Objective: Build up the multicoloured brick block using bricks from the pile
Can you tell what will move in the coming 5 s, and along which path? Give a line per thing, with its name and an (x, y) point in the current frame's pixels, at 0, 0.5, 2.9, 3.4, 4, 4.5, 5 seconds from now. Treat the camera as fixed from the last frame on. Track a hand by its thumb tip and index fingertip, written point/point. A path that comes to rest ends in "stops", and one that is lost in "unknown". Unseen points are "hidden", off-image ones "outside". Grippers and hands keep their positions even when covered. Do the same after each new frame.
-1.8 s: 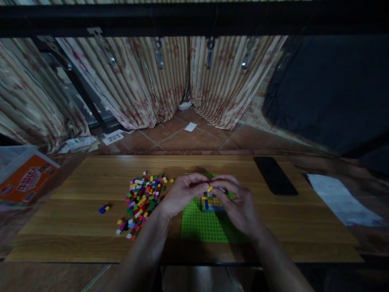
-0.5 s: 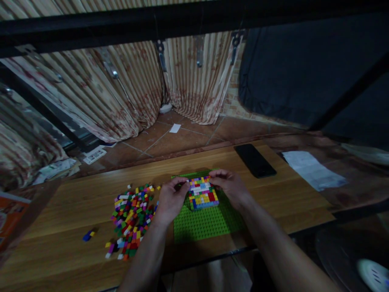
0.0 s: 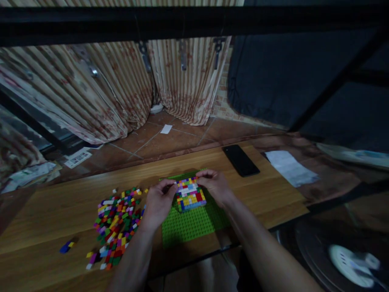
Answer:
pile of loose multicoloured bricks: (117, 225) (117, 225) (117, 225) (117, 225) (120, 230) (122, 225) (121, 219)
left hand: (181, 186)/(181, 184) (175, 187)/(176, 184) (87, 230)/(90, 224) (82, 232)/(88, 225) (94, 243)/(87, 224) (126, 259)/(98, 226) (124, 253)/(110, 216)

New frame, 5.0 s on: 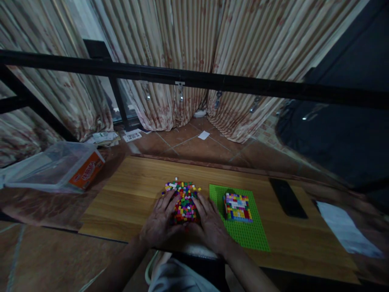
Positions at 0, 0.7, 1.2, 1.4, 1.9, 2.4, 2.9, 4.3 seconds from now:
left hand: (183, 226)/(180, 196) (175, 213)/(174, 194) (175, 211)/(174, 196) stops
right hand: (193, 221)/(193, 199) (196, 226)/(197, 217) (197, 222)/(195, 218) (198, 220)/(193, 216) (201, 216)/(196, 213) (247, 219)/(239, 213) (247, 206)/(242, 204) (231, 198)/(225, 197)

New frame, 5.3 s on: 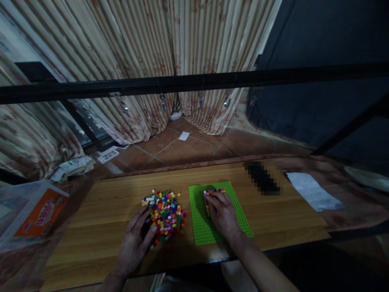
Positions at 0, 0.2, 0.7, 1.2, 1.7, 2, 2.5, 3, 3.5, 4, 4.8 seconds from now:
right hand: (210, 202)/(202, 196) (210, 201)/(203, 196) (206, 188)/(206, 186) (204, 193)/(204, 192) (173, 217)/(173, 213) (176, 213)/(174, 216) (185, 208)/(182, 214) (187, 210)/(180, 209) (185, 218)/(180, 219) (185, 218)/(182, 222) (188, 215)/(182, 217)

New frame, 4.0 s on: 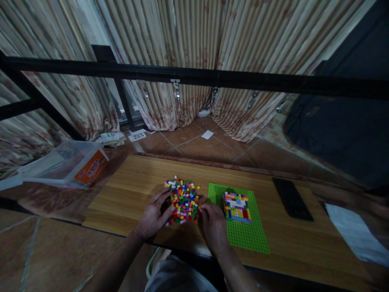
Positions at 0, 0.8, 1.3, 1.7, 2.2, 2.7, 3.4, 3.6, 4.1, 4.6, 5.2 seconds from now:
right hand: (203, 209)/(199, 211) (206, 207)/(199, 207) (203, 209)/(196, 205) (204, 207)/(197, 206) (231, 206)/(224, 201) (235, 199)/(231, 193) (234, 199)/(232, 189) (235, 199)/(234, 189) (235, 199)/(232, 192) (234, 199)/(230, 196) (234, 199)/(228, 196)

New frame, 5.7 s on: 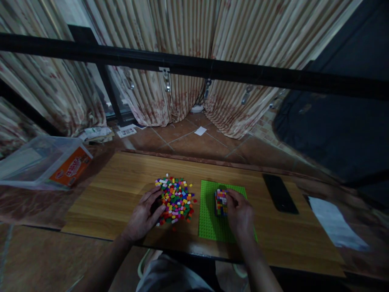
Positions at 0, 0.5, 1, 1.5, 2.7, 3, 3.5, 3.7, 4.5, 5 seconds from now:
right hand: (229, 196)/(226, 191) (227, 193)/(227, 189) (227, 194)/(228, 189) (198, 203)/(192, 203) (230, 198)/(225, 194) (228, 196)/(224, 194) (230, 196)/(226, 194) (230, 196)/(226, 193) (230, 195)/(229, 192) (199, 189)/(193, 184)

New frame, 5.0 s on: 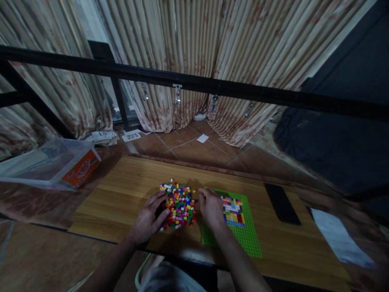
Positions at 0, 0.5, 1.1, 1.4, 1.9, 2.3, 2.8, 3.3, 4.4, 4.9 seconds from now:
small yellow brick: (194, 191) (194, 193) (230, 208) (231, 203) (231, 203) hidden hidden hidden hidden hidden
right hand: (203, 195)/(197, 190) (197, 192)/(192, 195) (232, 211)/(227, 207) (235, 206)/(231, 202) (233, 204)/(230, 202) (234, 204)/(231, 201) (234, 202)/(233, 199) (234, 202)/(232, 200) (191, 222)/(188, 225) (220, 214)/(213, 210)

